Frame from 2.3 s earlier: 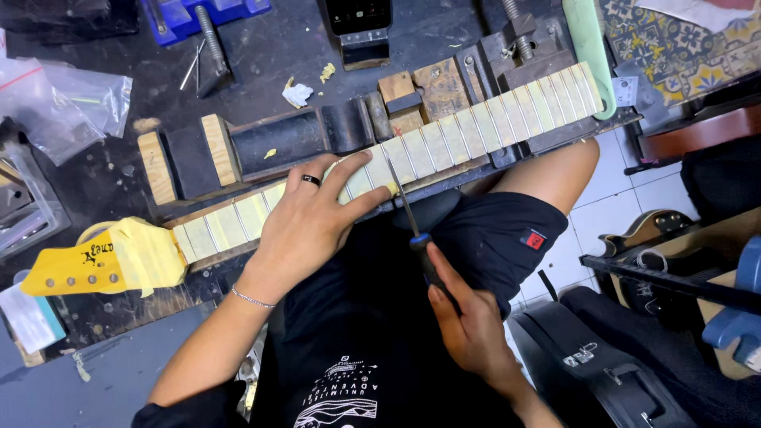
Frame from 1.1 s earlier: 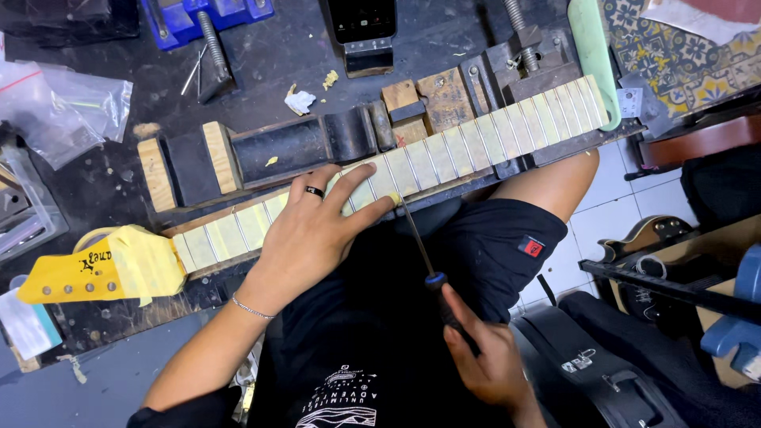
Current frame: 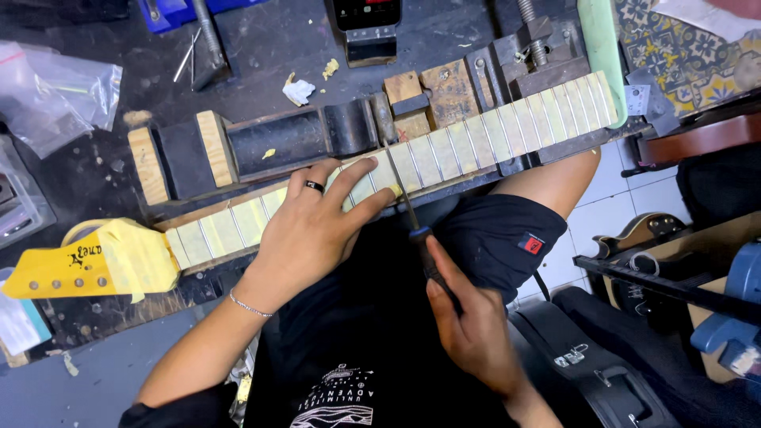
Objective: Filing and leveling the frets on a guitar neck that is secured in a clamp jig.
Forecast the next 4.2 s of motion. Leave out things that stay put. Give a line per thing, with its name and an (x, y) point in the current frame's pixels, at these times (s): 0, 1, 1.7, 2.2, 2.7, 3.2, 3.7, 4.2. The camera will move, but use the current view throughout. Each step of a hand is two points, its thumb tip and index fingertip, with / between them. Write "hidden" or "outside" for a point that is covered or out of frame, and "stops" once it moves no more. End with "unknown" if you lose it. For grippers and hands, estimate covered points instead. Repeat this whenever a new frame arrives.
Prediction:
metal file with black and blue handle: (419, 233) (422, 239) (416, 221) (421, 227) (423, 237) (434, 261) stops
left hand: (356, 213)/(384, 193) (364, 206)/(382, 183) (367, 202)/(381, 179) (366, 206)/(382, 179) (368, 206)/(380, 179) (335, 117)/(334, 51) (339, 53)/(355, 25) (337, 58)/(369, 41)
right hand: (435, 285)/(431, 241) (438, 296)/(436, 249) (433, 276)/(430, 230) (439, 281)/(435, 235) (445, 288)/(439, 242) (454, 308)/(450, 267) stops

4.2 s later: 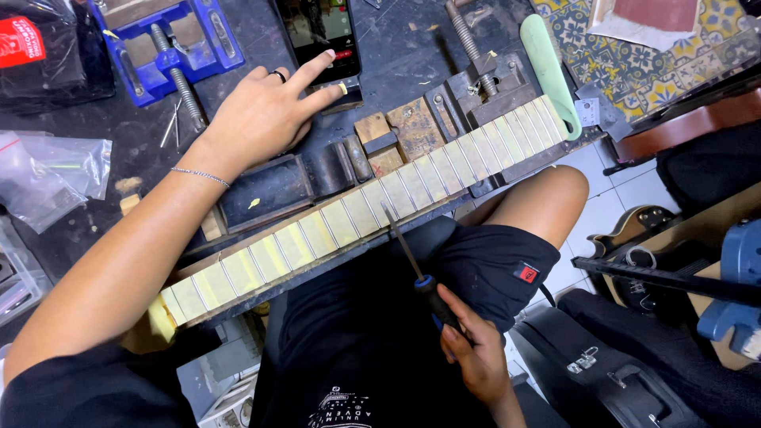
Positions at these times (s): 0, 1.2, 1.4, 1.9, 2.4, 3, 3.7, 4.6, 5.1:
metal file with black and blue handle: (423, 282) (423, 281) (423, 282) (423, 283) (425, 281) (427, 282) (401, 264) (400, 259) (411, 275)
left hand: (309, 108)/(335, 89) (295, 108)/(341, 106) (302, 111)/(344, 106) (346, 259)/(345, 216) (327, 245)/(343, 213) (335, 243)/(348, 217) (309, 248)/(360, 224) (314, 251)/(356, 214) (314, 253)/(356, 212)
right hand: (446, 326)/(441, 287) (446, 326)/(440, 286) (446, 327)/(441, 286) (447, 331)/(440, 287) (448, 336)/(443, 286) (455, 332)/(446, 284) (423, 319)/(418, 270) (421, 314)/(415, 267) (436, 329)/(428, 281)

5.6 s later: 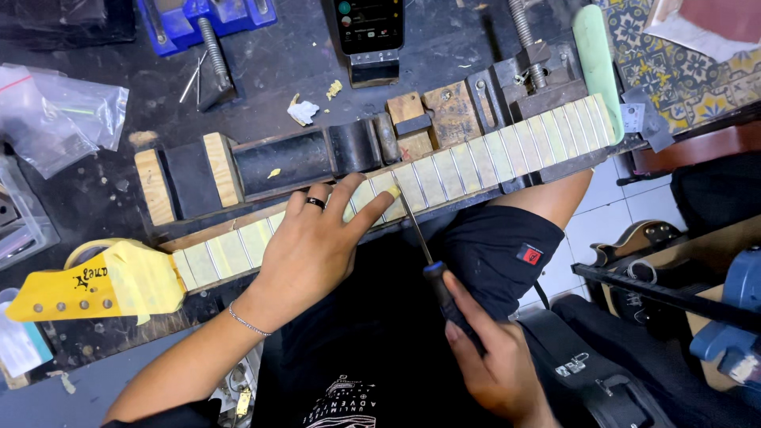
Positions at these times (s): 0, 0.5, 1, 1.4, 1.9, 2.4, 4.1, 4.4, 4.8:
metal file with black and blue handle: (434, 269) (422, 242) (420, 239) (433, 270) (442, 271) stops
left hand: (340, 231)/(385, 194) (340, 226)/(385, 193) (343, 227)/(384, 194) (339, 88)/(326, 18) (338, 34)/outside (336, 122)/(323, 68) unknown
right hand: (452, 328)/(448, 277) (439, 301)/(437, 252) (443, 295)/(438, 244) (459, 322)/(451, 276) (466, 324)/(459, 279) stops

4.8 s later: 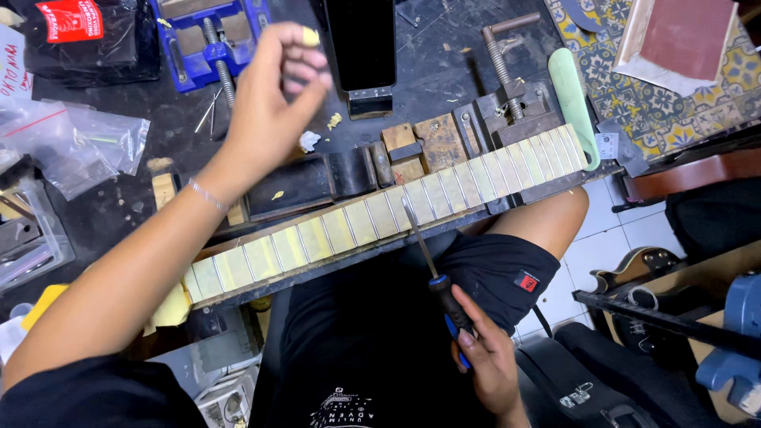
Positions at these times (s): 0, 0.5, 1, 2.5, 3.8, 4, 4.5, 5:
left hand: (324, 83)/(313, 49) (356, 244)/(359, 207) (351, 241)/(357, 207) (352, 240)/(355, 207) (368, 143)/(339, 126) (368, 137)/(341, 123) (366, 183)/(344, 163) (364, 247)/(363, 207)

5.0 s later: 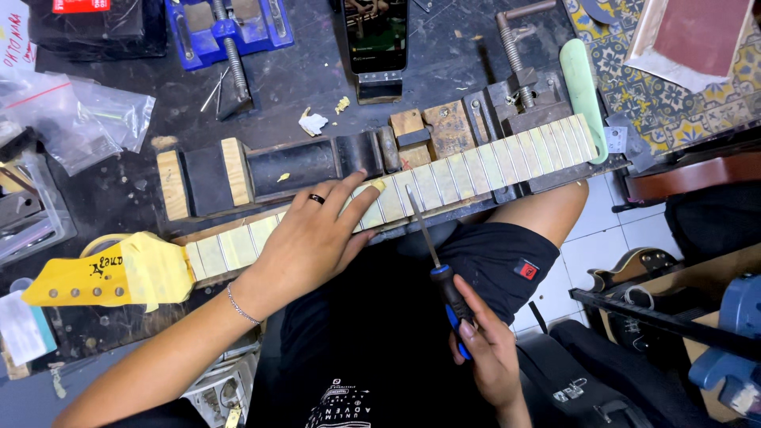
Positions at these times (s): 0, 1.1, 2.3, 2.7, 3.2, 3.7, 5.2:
left hand: (373, 233)/(374, 192) (372, 229)/(377, 191) (323, 71)/(352, 46) (324, 77)/(349, 55) (325, 86)/(353, 75) (353, 104)/(386, 89) (355, 230)/(361, 195)

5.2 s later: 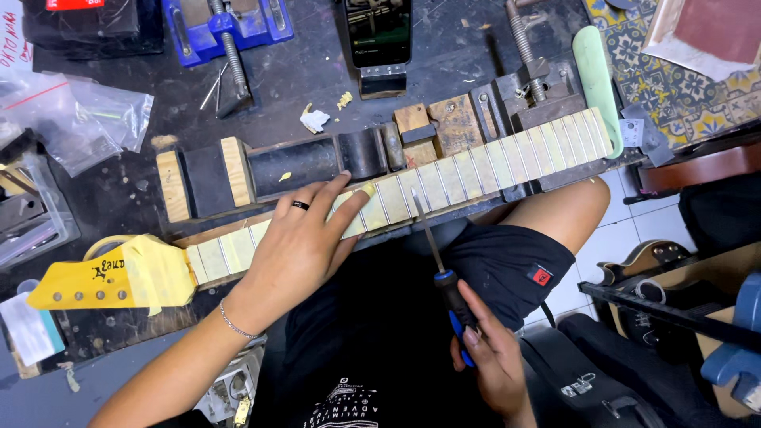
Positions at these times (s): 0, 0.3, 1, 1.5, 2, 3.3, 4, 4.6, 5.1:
metal file with black and blue handle: (444, 277) (442, 295) (436, 279) (435, 270) (422, 235) (437, 281) (420, 228) (434, 265) (440, 274)
left hand: (356, 231)/(361, 196) (332, 227)/(394, 215) (332, 227)/(390, 202) (346, 217)/(389, 193) (347, 215)/(391, 189) (331, 224)/(392, 204) (335, 222)/(394, 201) (336, 221)/(393, 199) (348, 220)/(392, 194)
right hand: (467, 330)/(462, 282) (467, 348)/(458, 299) (454, 335)/(450, 287) (448, 321)/(448, 275) (442, 299)/(438, 253) (457, 337)/(454, 290) (439, 289)/(436, 243) (452, 321)/(449, 273) (457, 328)/(454, 280)

